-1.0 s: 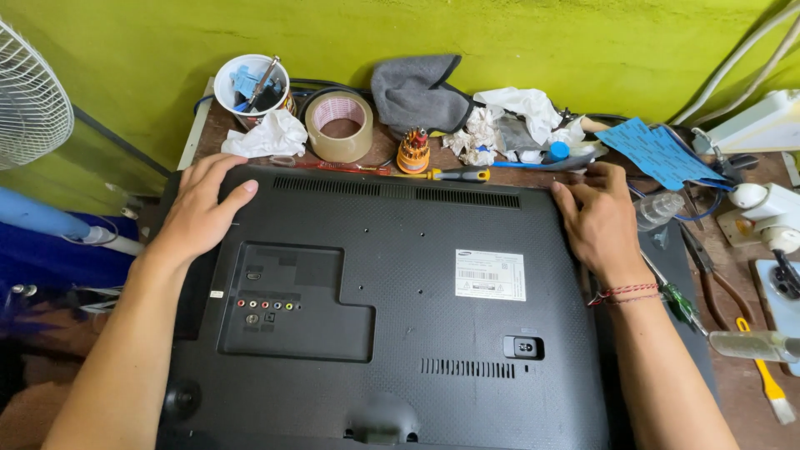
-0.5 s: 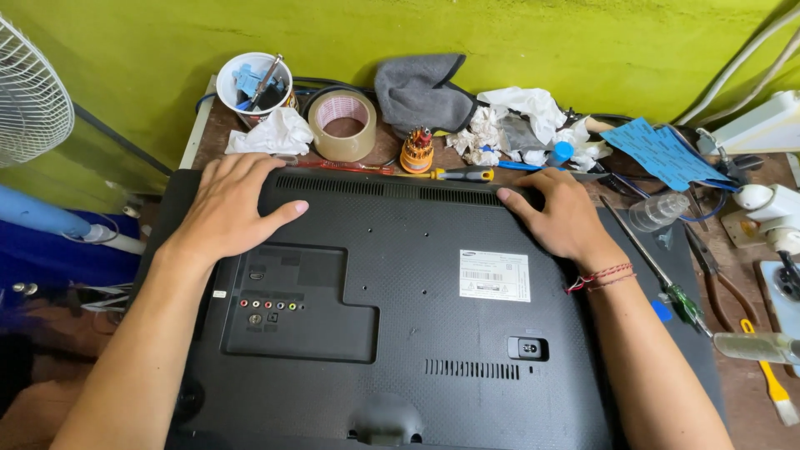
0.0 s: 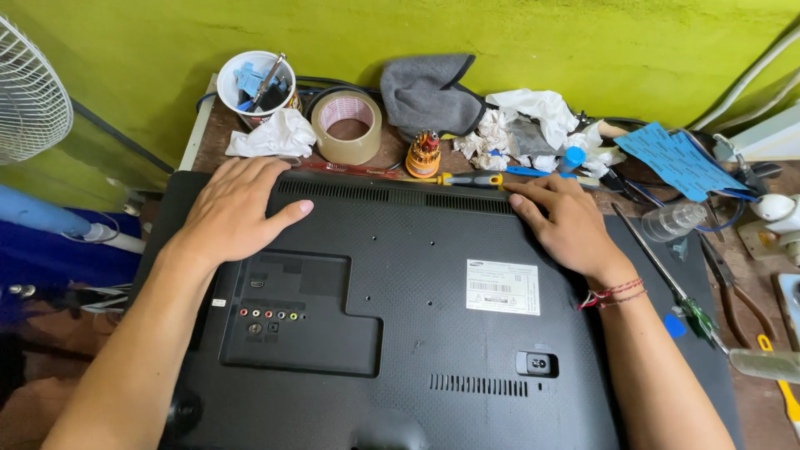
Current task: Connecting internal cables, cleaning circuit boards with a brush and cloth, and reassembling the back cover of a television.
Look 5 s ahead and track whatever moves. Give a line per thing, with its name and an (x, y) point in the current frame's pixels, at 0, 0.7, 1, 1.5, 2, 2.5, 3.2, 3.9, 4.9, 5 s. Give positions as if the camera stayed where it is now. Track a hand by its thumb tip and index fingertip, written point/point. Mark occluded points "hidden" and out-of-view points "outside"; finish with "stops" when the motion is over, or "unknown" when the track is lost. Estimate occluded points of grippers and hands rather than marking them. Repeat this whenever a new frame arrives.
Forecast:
left hand: (312, 203)/(291, 168) (313, 203)/(290, 171) (315, 200)/(289, 171) (335, 200)/(316, 173) (341, 200)/(314, 177) (260, 197)/(251, 170) (252, 190)/(244, 170) (217, 187)/(223, 161) (195, 198)/(199, 173) (195, 199)/(200, 174)
right hand: (512, 195)/(506, 188) (513, 193)/(512, 194) (512, 191)/(516, 198) (455, 213)/(481, 193) (445, 209)/(476, 191) (363, 242)/(370, 188) (284, 180)/(319, 178) (267, 194)/(282, 171) (180, 205)/(205, 168) (179, 218)/(204, 171)

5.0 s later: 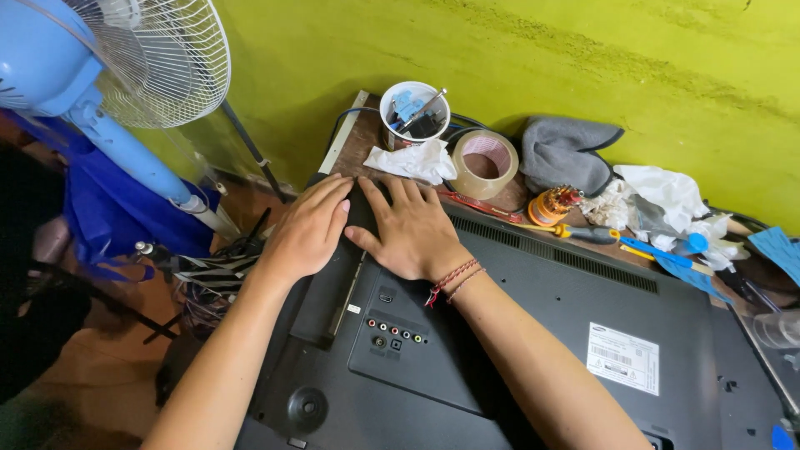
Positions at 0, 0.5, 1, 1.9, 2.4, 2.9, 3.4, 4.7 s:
left hand: (347, 207)/(351, 184) (348, 208)/(353, 187) (369, 213)/(369, 197) outside/(603, 426) outside outside outside (748, 420)/(740, 419)
right hand: (346, 226)/(363, 184) (474, 309)/(482, 247) (680, 349)/(682, 306) (684, 426)/(697, 360) outside outside (760, 373)/(752, 355) (783, 405)/(794, 398)

